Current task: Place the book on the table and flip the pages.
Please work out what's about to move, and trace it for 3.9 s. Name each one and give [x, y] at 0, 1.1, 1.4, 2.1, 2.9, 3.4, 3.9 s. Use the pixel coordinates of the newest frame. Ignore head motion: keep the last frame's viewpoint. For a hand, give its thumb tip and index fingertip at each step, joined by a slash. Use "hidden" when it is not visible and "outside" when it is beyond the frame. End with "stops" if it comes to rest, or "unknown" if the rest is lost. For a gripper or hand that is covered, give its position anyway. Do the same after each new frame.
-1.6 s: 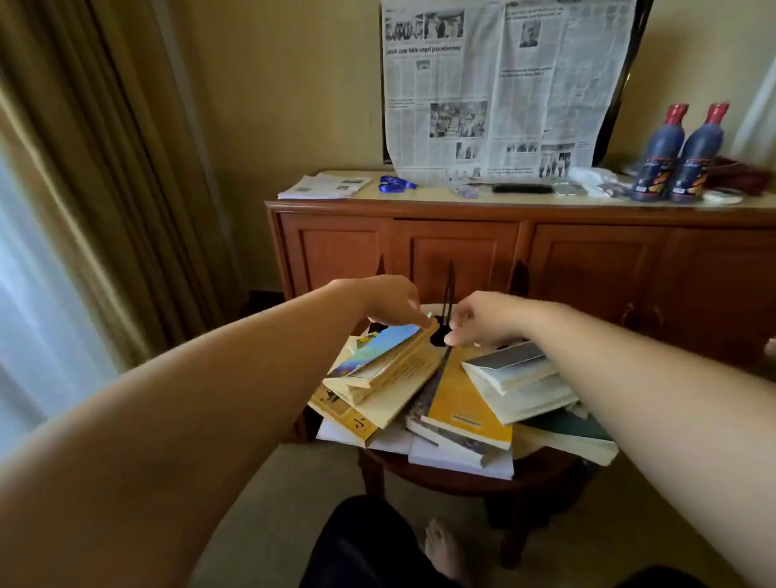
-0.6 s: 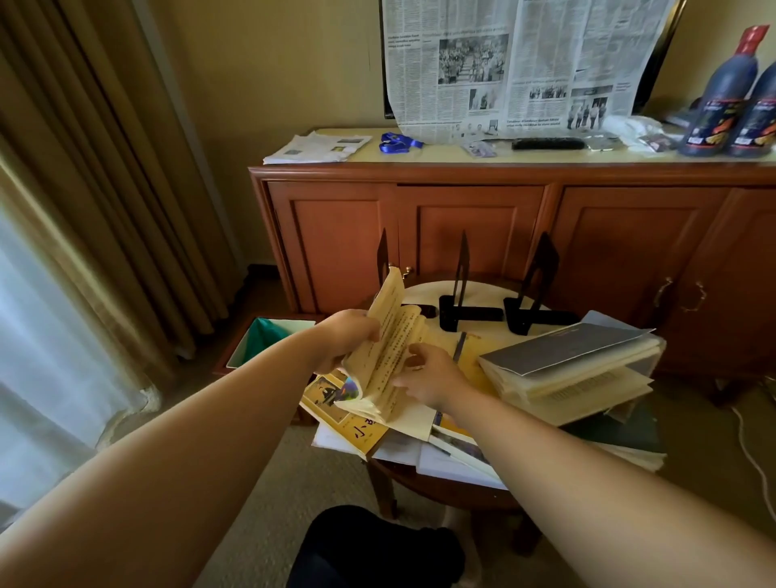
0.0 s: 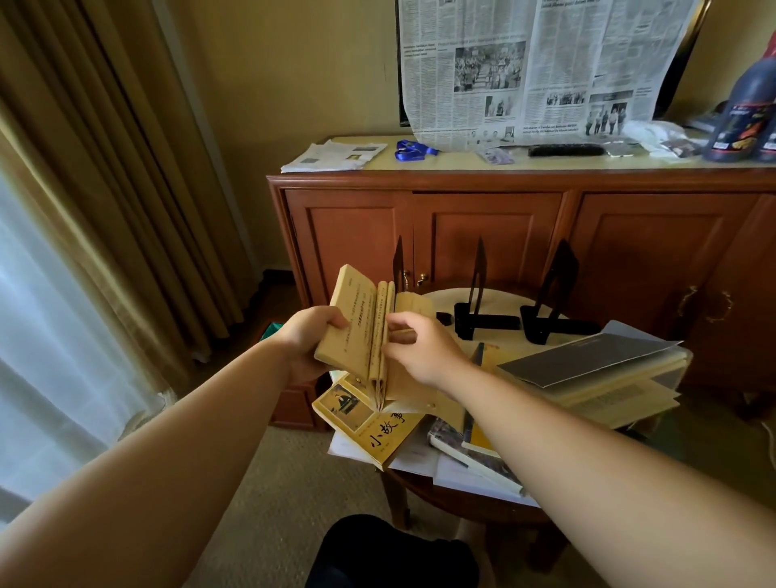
blue illustrated paperback with yellowed pages: [378, 343] [371, 369] [373, 374] [388, 374] [382, 384] stops
left hand: [344, 328]/[349, 324] [363, 373]/[344, 332] [351, 376]/[335, 344] [415, 402]/[398, 355] [413, 413]/[403, 361] [416, 424]/[395, 351] [418, 436]/[396, 351]
right hand: [383, 344]/[385, 316] [376, 429]/[388, 392] [421, 390]/[429, 368] [410, 420]/[420, 362] [443, 405]/[419, 395] [410, 368]/[405, 345] [410, 382]/[415, 355]

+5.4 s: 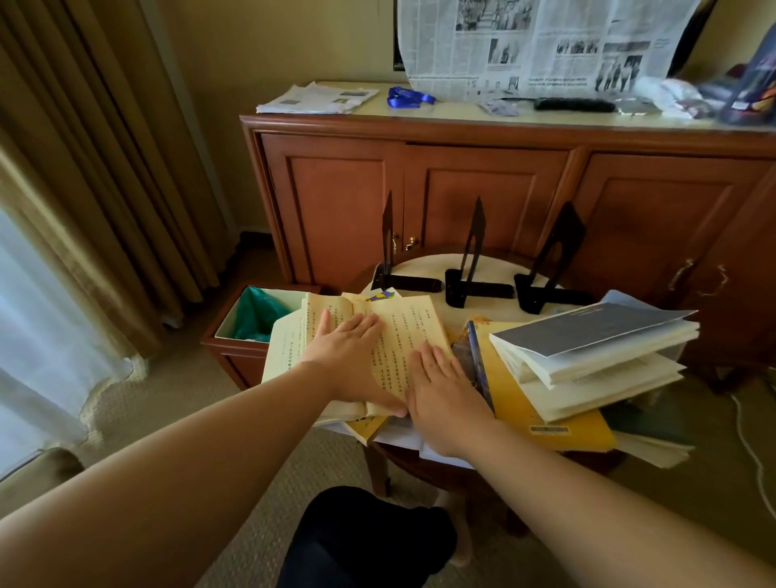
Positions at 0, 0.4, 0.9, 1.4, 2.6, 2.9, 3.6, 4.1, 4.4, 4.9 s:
left hand: [410, 406]/[382, 316] [408, 406]/[383, 315] [408, 403]/[382, 317] [372, 329]/[332, 291] [398, 392]/[389, 309] [399, 398]/[378, 307] [405, 397]/[381, 306] [403, 400]/[382, 308] [404, 399]/[382, 307] [406, 395]/[380, 307]
right hand: [409, 385]/[415, 346] [394, 330]/[387, 309] [393, 334]/[416, 304] [391, 358]/[419, 320] [417, 368]/[412, 369] [393, 359]/[385, 328] [405, 349]/[419, 319] [393, 341]/[389, 314] [401, 316]/[410, 292] [416, 371]/[429, 335]

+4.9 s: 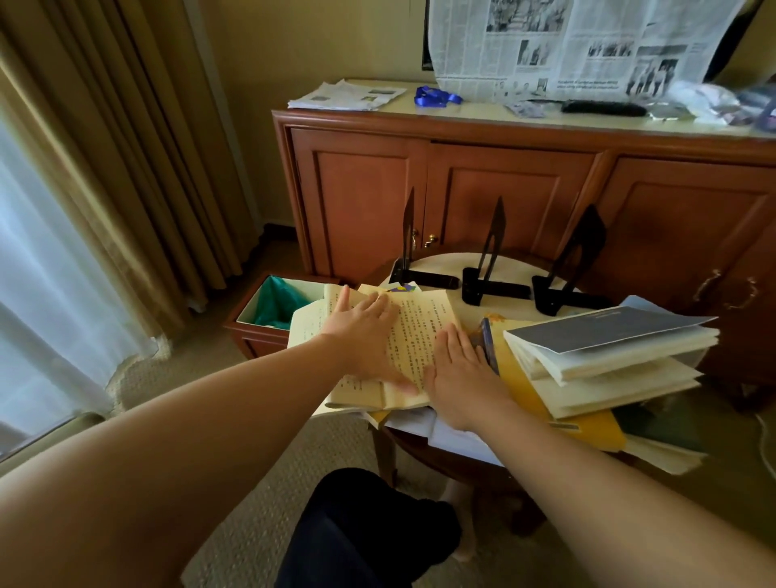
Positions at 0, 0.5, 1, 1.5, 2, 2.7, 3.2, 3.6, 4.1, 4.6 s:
blue illustrated paperback with yellowed pages: [382, 348] [376, 353] [376, 344] [376, 349] [377, 351] [374, 350] [378, 350] [377, 352] [371, 354] [404, 330]
left hand: [418, 383]/[398, 298] [388, 310]/[369, 307] [410, 356]/[438, 332] [411, 393]/[399, 302] [411, 397]/[392, 300] [415, 397]/[393, 301] [413, 397]/[393, 301] [418, 385]/[394, 301] [347, 332]/[287, 332] [391, 292]/[384, 261]
right hand: [429, 362]/[444, 329] [404, 355]/[440, 329] [412, 367]/[448, 299] [407, 386]/[426, 322] [398, 326]/[412, 295] [406, 359]/[432, 318] [398, 325]/[407, 297] [407, 304]/[424, 285] [398, 319]/[438, 298] [422, 259]/[421, 261]

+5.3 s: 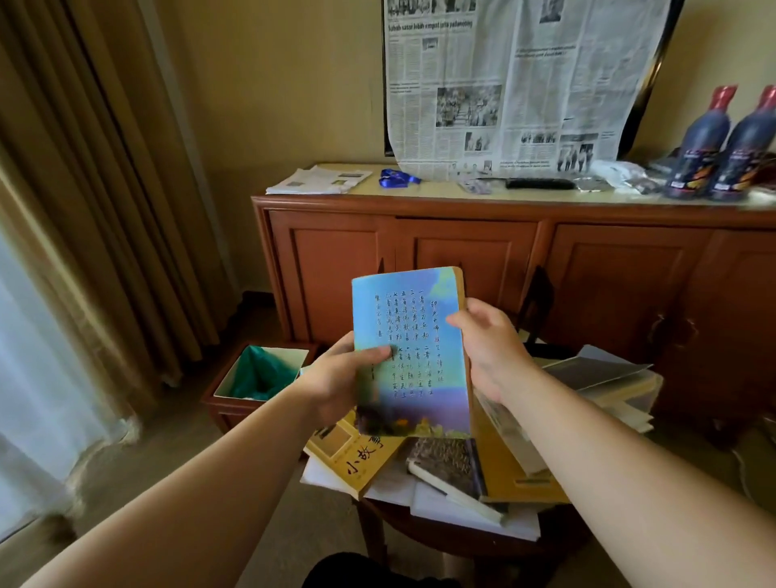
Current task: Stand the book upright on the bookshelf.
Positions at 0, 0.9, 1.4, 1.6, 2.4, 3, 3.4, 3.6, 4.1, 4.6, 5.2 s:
blue illustrated paperback with yellowed pages: [411, 353] [433, 277] [458, 280] [459, 282] [448, 290] [439, 301] stops
gray-covered book with white pages: [582, 390] [582, 390] [582, 390] [582, 390] [582, 390] [540, 406] [548, 402] [521, 402] [487, 400] [487, 409] [489, 413]
left hand: [392, 357]/[391, 343] [426, 295]/[425, 276] [464, 320]/[455, 287] [462, 322]/[455, 287] [455, 333]/[438, 296] [525, 435]/[529, 375] [518, 385]/[504, 387] [492, 388]/[492, 408] [426, 400]/[414, 392] [480, 384]/[486, 372] [523, 447]/[521, 395]
right hand: [442, 322]/[439, 328] [453, 304]/[457, 269] [462, 312]/[460, 261] [461, 315]/[457, 271] [454, 323]/[452, 276] [542, 362]/[546, 341] [565, 408]/[585, 383] [539, 395]/[567, 374] [457, 393]/[465, 375] [496, 423]/[490, 402] [528, 448]/[526, 441]

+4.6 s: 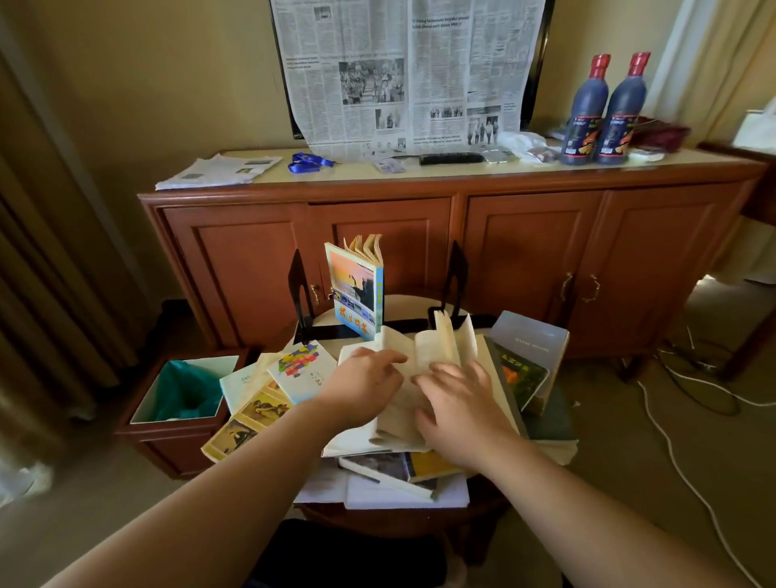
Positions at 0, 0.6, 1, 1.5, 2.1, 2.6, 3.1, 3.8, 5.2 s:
gray-covered book with white pages: [415, 388] [419, 391] [426, 396] [426, 396] [427, 395] [426, 395] [423, 391] [425, 390] [426, 400]
left hand: [398, 367]/[406, 353] [445, 421]/[443, 370] [453, 436]/[447, 358] [459, 440]/[443, 361] [466, 446]/[447, 366] [466, 439]/[445, 360] [428, 371]/[392, 359] [467, 376]/[478, 349] [459, 434]/[445, 351]
right hand: [415, 403]/[411, 383] [450, 421]/[449, 414] [446, 403]/[444, 352] [454, 377]/[459, 347] [461, 398]/[454, 358] [466, 377]/[470, 344] [470, 396]/[477, 363] [478, 367]/[490, 345] [461, 371]/[473, 343]

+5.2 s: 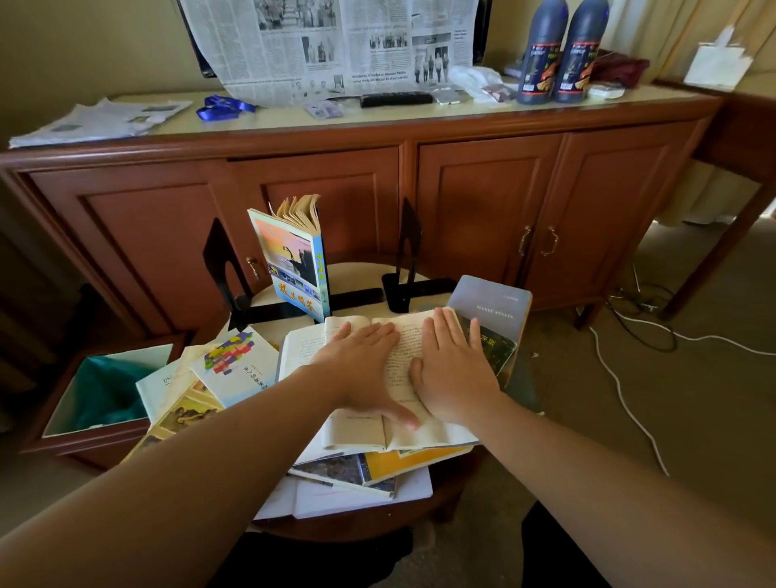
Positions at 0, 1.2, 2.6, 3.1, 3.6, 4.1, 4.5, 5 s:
left hand: [417, 421]/[399, 327] [422, 418]/[400, 325] [408, 397]/[413, 344] [428, 428]/[409, 326] [428, 429]/[405, 329] [431, 427]/[404, 326] [427, 427]/[404, 327] [389, 339]/[334, 311]
right hand: [417, 350]/[430, 315] [427, 361]/[432, 322] [449, 374]/[450, 302] [413, 367]/[406, 331] [416, 350]/[424, 316] [414, 392]/[426, 347] [419, 321]/[420, 301] [415, 333]/[470, 308]

